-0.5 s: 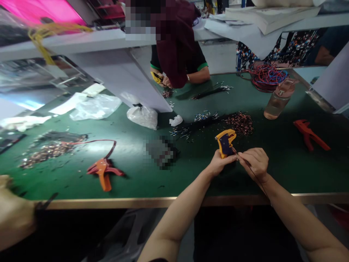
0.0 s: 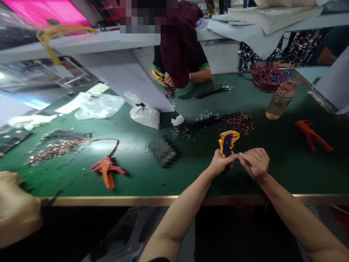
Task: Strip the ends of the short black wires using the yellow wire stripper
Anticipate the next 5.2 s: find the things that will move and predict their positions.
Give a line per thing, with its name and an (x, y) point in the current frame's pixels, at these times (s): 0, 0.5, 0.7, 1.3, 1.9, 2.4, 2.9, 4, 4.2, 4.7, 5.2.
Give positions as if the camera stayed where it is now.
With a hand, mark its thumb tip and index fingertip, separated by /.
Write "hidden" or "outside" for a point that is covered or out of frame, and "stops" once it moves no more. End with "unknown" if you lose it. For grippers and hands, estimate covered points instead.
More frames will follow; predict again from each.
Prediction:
yellow wire stripper: (227, 143) (222, 139) (227, 143) (234, 150) (235, 149) (216, 137) (228, 143) (226, 143) (222, 141) (225, 140) (219, 137)
short black wire: (251, 172) (265, 155) (267, 147) (267, 147) (266, 146) (269, 149) (267, 167) (263, 171) (267, 153) (258, 153) (266, 141)
left hand: (240, 155)/(232, 160) (235, 153)/(231, 152) (236, 160)/(237, 154) (242, 169)/(241, 164) (246, 161)/(237, 165) (229, 150)/(229, 146) (241, 160)/(239, 152) (239, 154)/(230, 160) (235, 155)/(234, 152) (235, 154)/(237, 144) (228, 150)/(230, 140)
right hand: (239, 156)/(238, 157) (252, 148)/(248, 151) (259, 140)/(254, 145) (256, 139)/(253, 144) (256, 139)/(253, 145) (253, 140)/(252, 146) (246, 151)/(245, 153) (243, 153)/(242, 155) (251, 144)/(249, 148) (242, 147)/(241, 148) (257, 137)/(254, 140)

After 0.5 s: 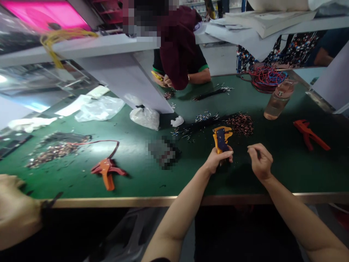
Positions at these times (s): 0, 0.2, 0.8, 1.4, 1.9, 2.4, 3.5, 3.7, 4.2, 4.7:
yellow wire stripper: (221, 140) (226, 143) (233, 150) (234, 149) (215, 138) (227, 143) (225, 143) (221, 141) (224, 140) (218, 137)
short black wire: (263, 154) (266, 146) (265, 146) (265, 146) (267, 148) (265, 167) (262, 170) (265, 153) (257, 153) (265, 140)
left hand: (234, 153)/(230, 152) (235, 160)/(236, 154) (241, 168)/(240, 164) (245, 161)/(236, 164) (228, 149)/(228, 147) (240, 159)/(238, 152) (238, 153)/(229, 160) (234, 155)/(233, 152) (234, 154)/(237, 144) (227, 150)/(229, 141)
right hand: (250, 148)/(247, 151) (258, 140)/(253, 145) (255, 139)/(251, 144) (254, 139)/(252, 145) (252, 140)/(251, 146) (245, 150)/(244, 152) (242, 153)/(241, 155) (250, 143)/(248, 148) (241, 147)/(241, 148) (256, 137)/(253, 140)

